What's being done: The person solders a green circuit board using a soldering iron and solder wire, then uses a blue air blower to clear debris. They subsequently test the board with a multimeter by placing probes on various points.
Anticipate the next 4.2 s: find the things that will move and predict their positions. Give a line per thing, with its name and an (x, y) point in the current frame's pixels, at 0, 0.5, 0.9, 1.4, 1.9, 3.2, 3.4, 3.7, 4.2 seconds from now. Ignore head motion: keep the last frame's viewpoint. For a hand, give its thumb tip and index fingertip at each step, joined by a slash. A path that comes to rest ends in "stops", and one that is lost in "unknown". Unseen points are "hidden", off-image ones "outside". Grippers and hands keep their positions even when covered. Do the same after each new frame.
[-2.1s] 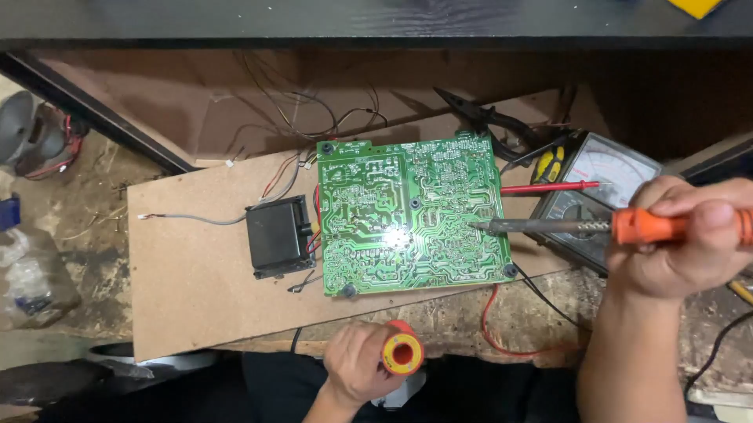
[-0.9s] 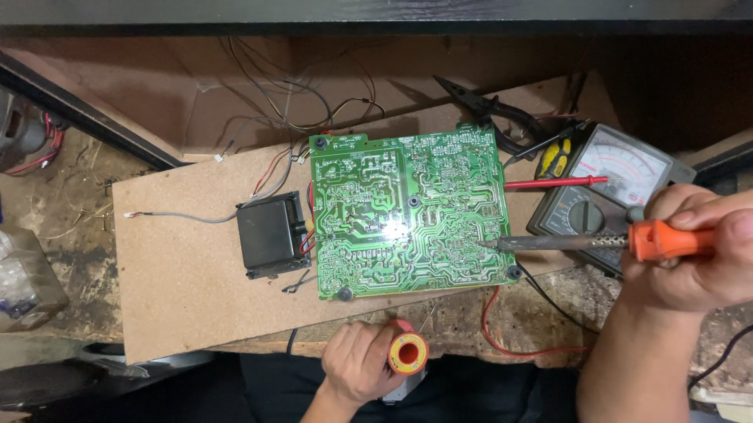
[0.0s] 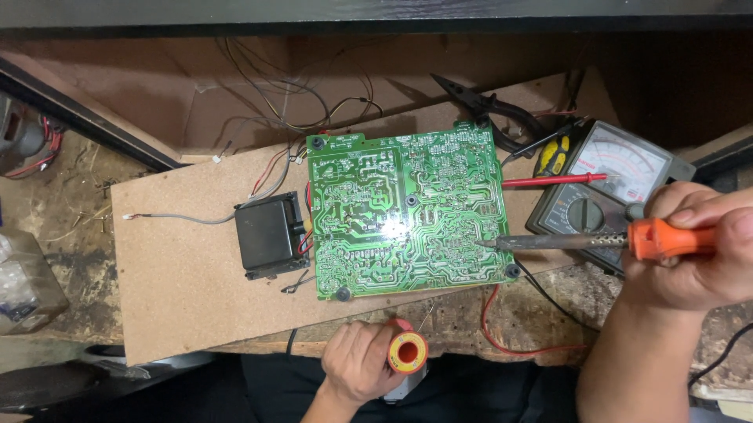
orange-handled soldering iron: (638, 240) outside outside outside outside (642, 245) (668, 211) (661, 231) (627, 256)
orange and yellow solder wire spool: (406, 349) (402, 352) (401, 345) (399, 350) (405, 385) (423, 266) (417, 260) stops
left hand: (417, 351)/(395, 329) (406, 368)/(391, 333) (408, 349)/(388, 324) (406, 348)/(392, 329) (430, 371)/(394, 351) (439, 271)/(410, 242) (431, 261)/(401, 241) (426, 263)/(395, 244) (424, 269)/(400, 244)

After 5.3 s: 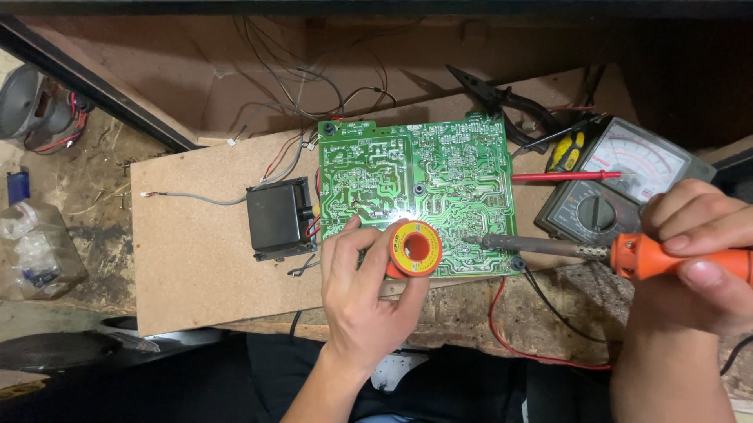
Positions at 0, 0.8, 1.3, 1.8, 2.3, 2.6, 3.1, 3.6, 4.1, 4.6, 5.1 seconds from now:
orange-handled soldering iron: (622, 255) (614, 261) (614, 261) (611, 263) (612, 264) (612, 267) (612, 267) (612, 267) (614, 268) (616, 270) (614, 274)
orange and yellow solder wire spool: (413, 249) (415, 250) (417, 251) (419, 250) (422, 249) (423, 248) (427, 248) (429, 247) (429, 243) (424, 240) (434, 242)
left hand: (421, 257)/(400, 227) (425, 256)/(401, 231) (427, 259)/(401, 232) (430, 258)/(407, 231) (432, 258)/(407, 231) (432, 259)/(407, 230) (434, 259)/(411, 227) (435, 256)/(413, 227) (440, 255)/(411, 228) (435, 251)/(406, 232) (441, 257)/(413, 232)
right hand: (692, 274)/(675, 251) (679, 281)/(668, 261) (681, 282)/(668, 261) (678, 287)/(666, 263) (682, 287)/(666, 266) (683, 289)/(665, 268) (680, 290)/(666, 269) (682, 294)/(666, 269) (687, 294)/(668, 269) (690, 296)/(668, 272) (689, 298)/(665, 280)

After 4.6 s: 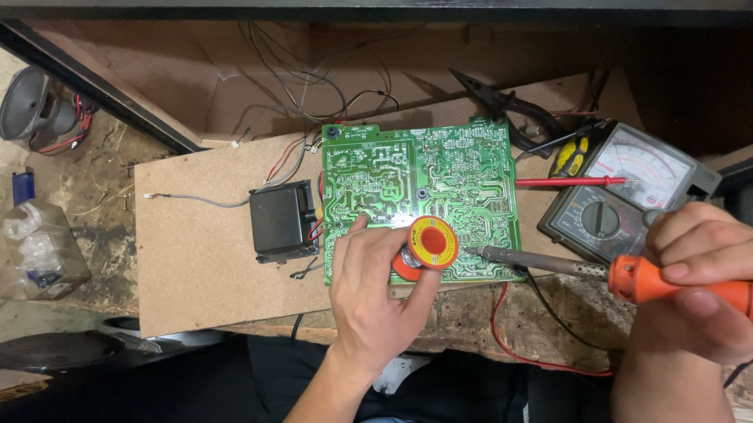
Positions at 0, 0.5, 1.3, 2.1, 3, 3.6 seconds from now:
orange and yellow solder wire spool: (427, 246) (437, 247) (442, 246) (446, 247) (451, 245) (243, 259)
left hand: (439, 256)/(409, 237) (444, 262)/(416, 237) (449, 260)/(420, 238) (451, 257)/(426, 236) (459, 258)/(431, 233) (261, 262)/(231, 261)

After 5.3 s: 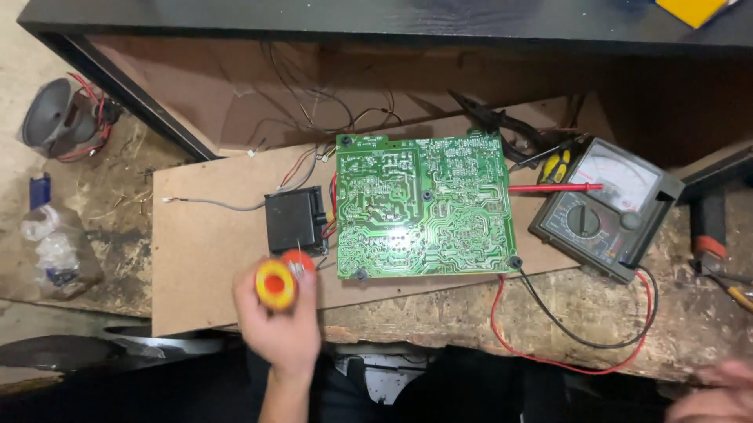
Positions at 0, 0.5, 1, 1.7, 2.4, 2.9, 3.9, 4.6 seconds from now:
orange-handled soldering iron: hidden (557, 361) (730, 319) (645, 219) (661, 232) (651, 234) (642, 243) (642, 243)
orange and yellow solder wire spool: (280, 281) (487, 385) (435, 336) (435, 327) (435, 326) (436, 328) (481, 233) (490, 226)
left hand: (318, 273)/(283, 262) (521, 414)/(492, 358) (457, 341)/(431, 320) (442, 328)/(424, 309) (444, 330)/(425, 308) (444, 331)/(425, 309) (488, 242)/(467, 219) (491, 236)/(476, 207)

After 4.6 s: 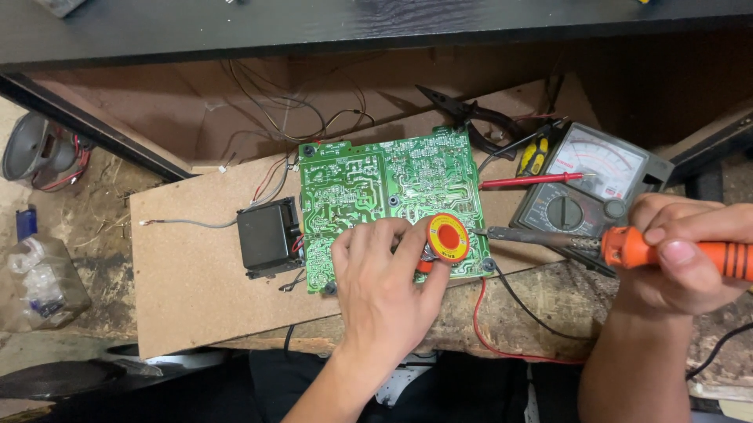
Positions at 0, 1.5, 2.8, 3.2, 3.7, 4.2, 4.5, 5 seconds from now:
orange-handled soldering iron: (613, 247) (620, 246) (617, 253) (638, 257) (622, 255) (635, 257) (627, 255) (626, 258)
orange and yellow solder wire spool: (442, 242) (239, 224) (244, 224) stops
left hand: (446, 253)/(426, 223) (261, 225)/(237, 225) (268, 223)/(244, 225) (268, 223)/(243, 223) (268, 223)/(243, 224) stops
right hand: (666, 247)/(653, 255) (686, 245)/(666, 247) (686, 255)/(661, 257) (696, 265)/(685, 255) (690, 258)/(669, 259) (704, 263)/(682, 257) (693, 260)/(677, 258) (696, 262)/(676, 260)

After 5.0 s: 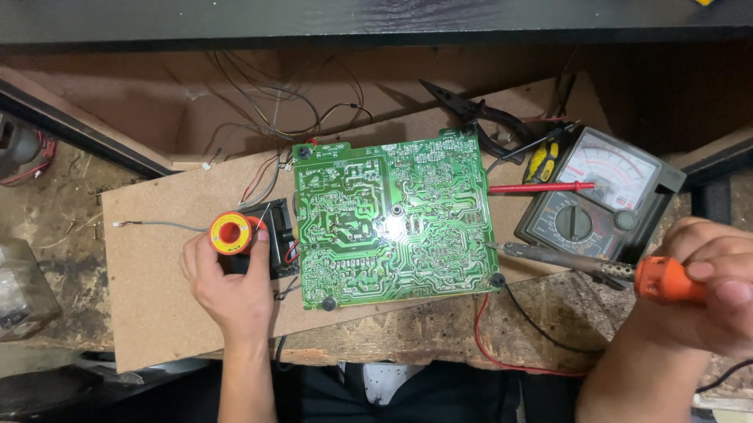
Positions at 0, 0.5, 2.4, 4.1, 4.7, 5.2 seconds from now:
orange-handled soldering iron: (646, 277) (668, 274) outside outside (565, 422) outside
orange and yellow solder wire spool: (235, 234) (399, 300) (224, 231) (230, 246) stops
left hand: (260, 233)/(235, 237) (413, 304)/(395, 271) (251, 232)/(212, 231) outside outside outside/(414, 383)
right hand: (723, 287)/(700, 282) (719, 259)/(736, 288) outside outside/(725, 405) (546, 418)/(540, 401) outside

